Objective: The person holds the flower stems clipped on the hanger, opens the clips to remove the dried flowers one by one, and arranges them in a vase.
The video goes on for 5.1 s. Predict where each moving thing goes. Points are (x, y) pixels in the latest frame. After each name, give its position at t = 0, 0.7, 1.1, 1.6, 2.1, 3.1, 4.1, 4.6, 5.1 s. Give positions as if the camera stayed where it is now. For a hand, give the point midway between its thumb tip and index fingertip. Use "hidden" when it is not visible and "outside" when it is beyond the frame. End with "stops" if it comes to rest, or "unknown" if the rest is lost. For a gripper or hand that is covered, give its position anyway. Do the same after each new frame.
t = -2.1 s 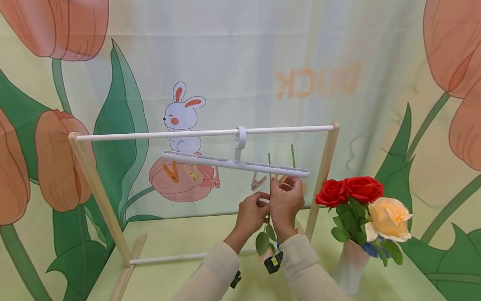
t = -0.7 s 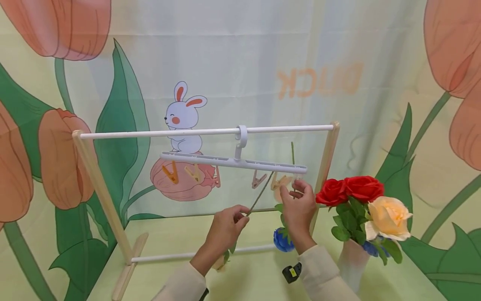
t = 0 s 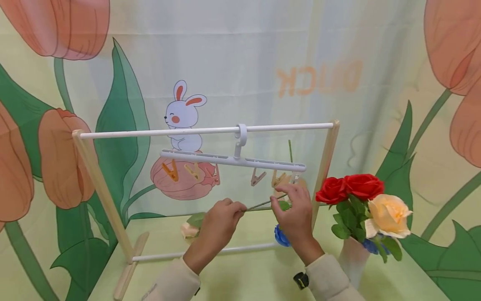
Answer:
small peach rose: (198, 224) (201, 218) (202, 222) (211, 205) (250, 174) (341, 165) (369, 163) (340, 177) (345, 179)
left hand: (245, 207) (248, 209) (249, 211) (252, 210) (266, 214) (291, 194) (294, 199) stops
right hand: (271, 190) (256, 207) (256, 210) (263, 206) (285, 199) (339, 204) (360, 200) (353, 206) (350, 207)

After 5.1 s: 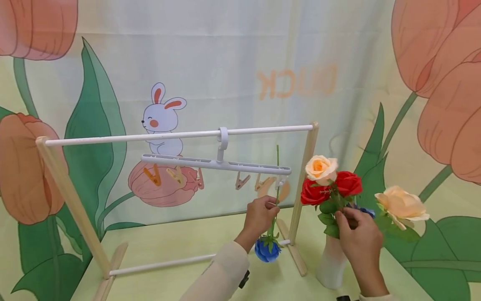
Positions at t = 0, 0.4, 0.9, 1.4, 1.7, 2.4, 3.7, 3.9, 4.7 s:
small peach rose: (325, 180) (365, 206) (355, 213) (359, 227) stops
blue rose with light green stem: (270, 235) (270, 235) (270, 235) (270, 235) (270, 235) (272, 238) (274, 240) (272, 242) (251, 252)
left hand: (277, 201) (277, 201) (277, 201) (278, 202) (278, 201) (277, 201) (276, 202) (275, 203) (263, 215)
right hand: (331, 206) (336, 215) (338, 212) (337, 197) (330, 186) (284, 177) (279, 174) stops

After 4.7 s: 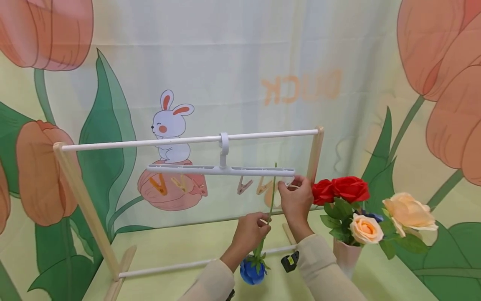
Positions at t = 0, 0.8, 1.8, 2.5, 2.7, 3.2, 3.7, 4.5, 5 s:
blue rose with light green stem: (256, 254) (224, 268) (194, 233) (198, 227) (207, 214) (258, 175) (310, 162) (361, 163) (344, 197)
left hand: (269, 219) (248, 227) (235, 223) (237, 220) (242, 216) (258, 222) (296, 236) (333, 236) (339, 237)
right hand: (284, 176) (287, 180) (249, 222) (251, 221) (256, 217) (284, 207) (319, 199) (350, 196) (352, 202)

